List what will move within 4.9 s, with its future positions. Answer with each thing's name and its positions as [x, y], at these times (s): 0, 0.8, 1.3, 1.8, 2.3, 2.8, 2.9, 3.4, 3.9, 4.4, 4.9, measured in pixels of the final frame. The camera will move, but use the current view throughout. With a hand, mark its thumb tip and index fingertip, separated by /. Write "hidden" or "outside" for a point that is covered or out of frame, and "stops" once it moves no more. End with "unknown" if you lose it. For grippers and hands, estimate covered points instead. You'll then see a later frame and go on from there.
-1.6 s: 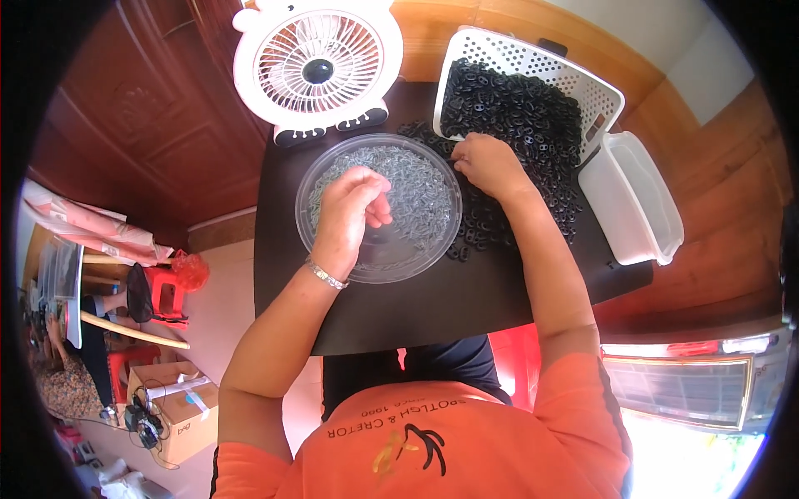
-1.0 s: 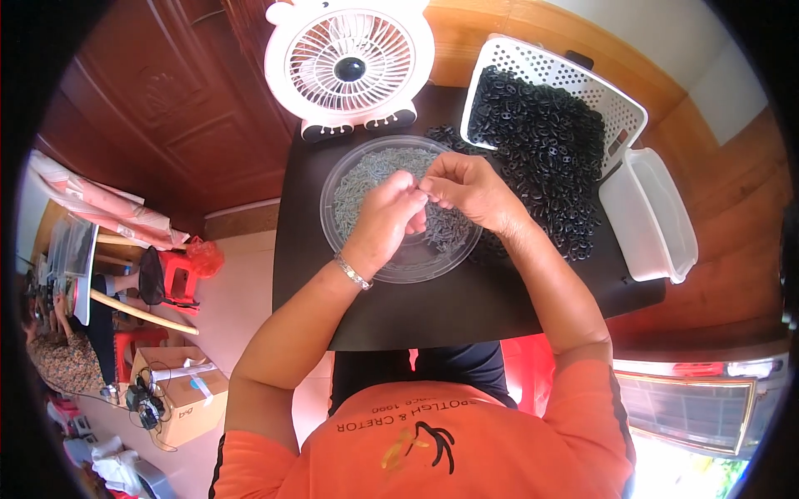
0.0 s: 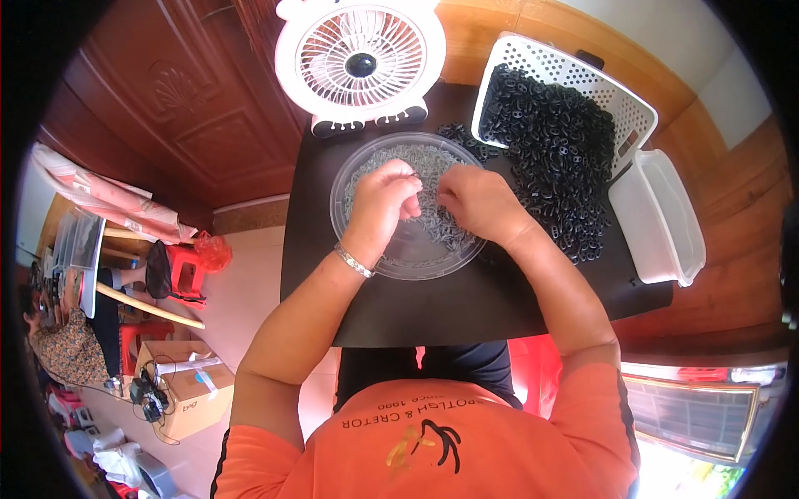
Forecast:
black oval plastic piece: [413, 176] [420, 182] [425, 185] [423, 181] [426, 184] [425, 186] [426, 186] [425, 186] [429, 186] [425, 185] [419, 185]
left hand: [416, 181]/[418, 187] [435, 203]/[432, 206] [420, 187]/[424, 198] [418, 183]/[418, 194] [423, 189]/[419, 203] [423, 190]/[420, 204] [424, 190]/[421, 204] [423, 190]/[420, 204] [428, 191]/[423, 205] [422, 190]/[420, 203] [420, 192]/[416, 205]
right hand: [444, 200]/[447, 195] [431, 174]/[439, 189] [430, 182]/[430, 197] [439, 180]/[438, 187] [439, 186]/[440, 194] [442, 193]/[444, 195] [442, 192]/[444, 195] [444, 194]/[447, 195] [441, 192]/[448, 197] [438, 183]/[440, 196] [430, 189]/[436, 190]

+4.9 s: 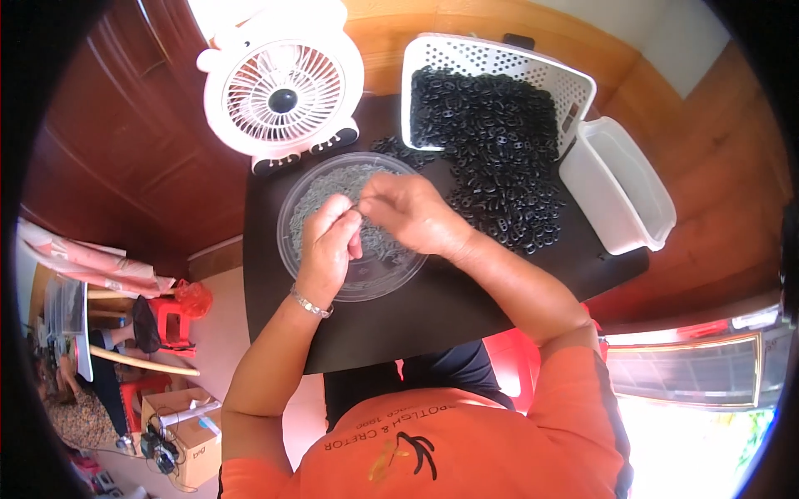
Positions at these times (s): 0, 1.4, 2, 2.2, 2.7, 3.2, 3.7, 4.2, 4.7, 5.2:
black oval plastic piece: [355, 207] [373, 213] [353, 206] [354, 209] [353, 207] [353, 206] [352, 205] [356, 206] stops
black oval plastic piece: hidden [394, 153] [363, 199] [361, 202] [365, 191] [355, 198] [353, 201] [357, 202] [354, 208] [358, 209]
left hand: [356, 213]/[356, 226] [363, 211]/[370, 218] [345, 205]/[354, 214] [345, 206]/[355, 216] [347, 205]/[353, 215] [350, 207]/[355, 217] [343, 205]/[353, 213] [342, 204]/[355, 212] [339, 204]/[352, 211] [343, 202]/[355, 218]
right hand: [365, 209]/[372, 209] [405, 158]/[397, 156] [372, 202]/[368, 192] [371, 206]/[364, 192] [375, 198]/[367, 184] [365, 210]/[360, 193] [359, 222]/[355, 192] [358, 224]/[355, 194] stops

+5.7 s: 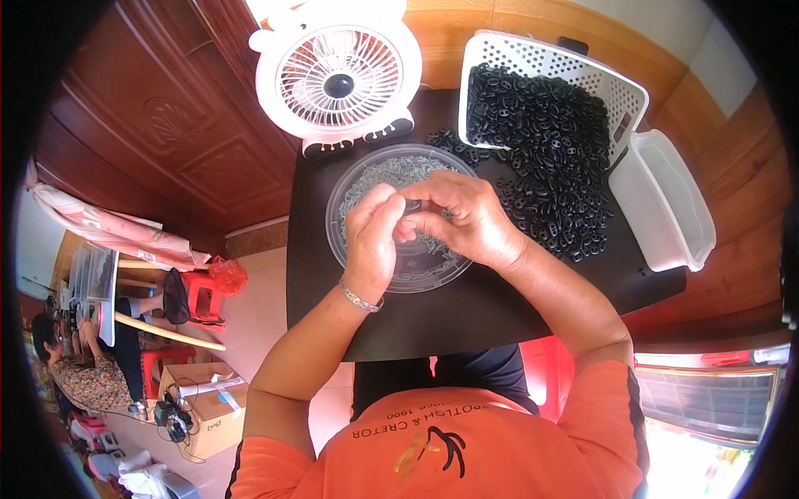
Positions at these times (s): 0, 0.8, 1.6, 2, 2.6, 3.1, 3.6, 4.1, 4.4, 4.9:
black oval plastic piece: [411, 206] [413, 210] [583, 137] [631, 120] hidden hidden hidden hidden hidden hidden
black oval plastic piece: [412, 203] [415, 209] [584, 135] [631, 119] hidden hidden hidden hidden hidden hidden
right hand: [411, 222]/[408, 196] [409, 222]/[407, 204] [565, 103]/[574, 97] [628, 122]/[632, 119] [499, 180]/[503, 175] [421, 195]/[413, 186] [418, 207]/[414, 189] [423, 209]/[409, 188] [422, 208]/[423, 194] [421, 209]/[422, 193]

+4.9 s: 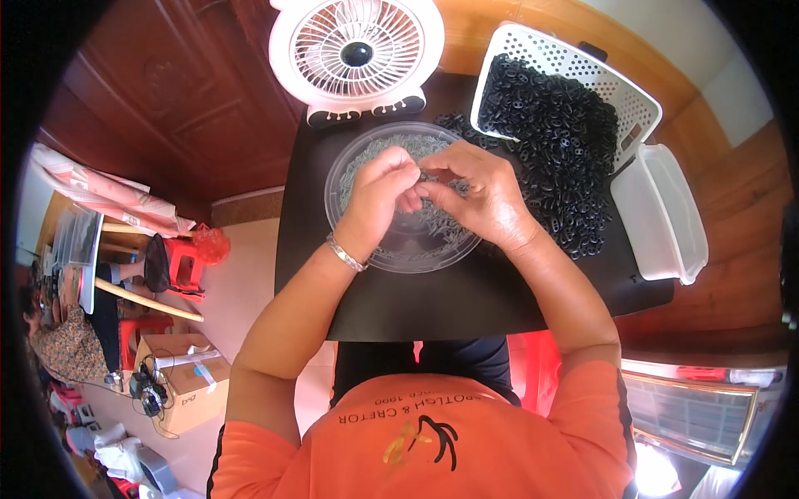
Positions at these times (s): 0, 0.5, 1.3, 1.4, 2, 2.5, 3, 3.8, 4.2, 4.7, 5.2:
left hand: [413, 167]/[415, 180] [415, 166]/[423, 177] [372, 146]/[378, 156] [386, 152]/[392, 163] [420, 172]/[428, 184] [419, 171]/[417, 186] [419, 178]/[418, 188] [402, 169]/[405, 180] stops
right hand: [430, 188]/[433, 171] [427, 180]/[434, 168] [430, 197]/[429, 193] [435, 171]/[431, 170] [438, 161]/[431, 167] [434, 161]/[438, 176] [431, 165]/[435, 178] [495, 135]/[494, 136] [526, 181]/[527, 172] [517, 170]/[518, 166] [517, 168]/[512, 164]

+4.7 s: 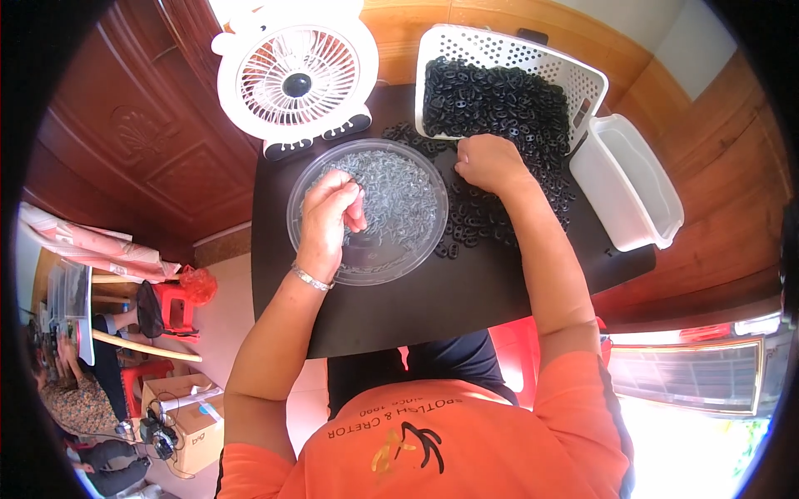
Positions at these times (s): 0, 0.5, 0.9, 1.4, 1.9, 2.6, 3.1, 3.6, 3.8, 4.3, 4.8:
right hand: [468, 168]/[469, 164] [468, 166]/[463, 163] [463, 181]/[464, 173] [463, 180]/[462, 173] [379, 183]/[377, 179] [375, 191]/[366, 181] [385, 176]/[380, 170] [384, 178]/[381, 171] unknown

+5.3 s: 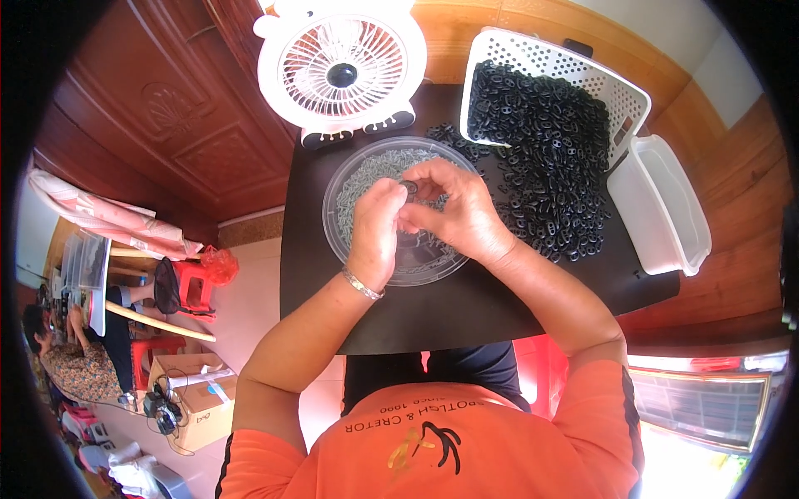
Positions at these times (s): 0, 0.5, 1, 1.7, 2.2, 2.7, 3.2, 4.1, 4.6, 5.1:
black oval plastic piece: [407, 191] [408, 195] [412, 197] [415, 195] [672, 133] hidden hidden hidden hidden hidden
black oval plastic piece: [408, 188] [409, 193] [413, 195] [417, 194] [673, 132] hidden hidden hidden hidden hidden
right hand: [408, 212]/[411, 180] [406, 218]/[409, 185] [410, 217]/[410, 191] [414, 212]/[413, 191] [659, 127]/[673, 126] [527, 152]/[526, 147] [508, 162]/[506, 162] [421, 186]/[417, 178] [421, 195]/[424, 191] [418, 195]/[420, 187]

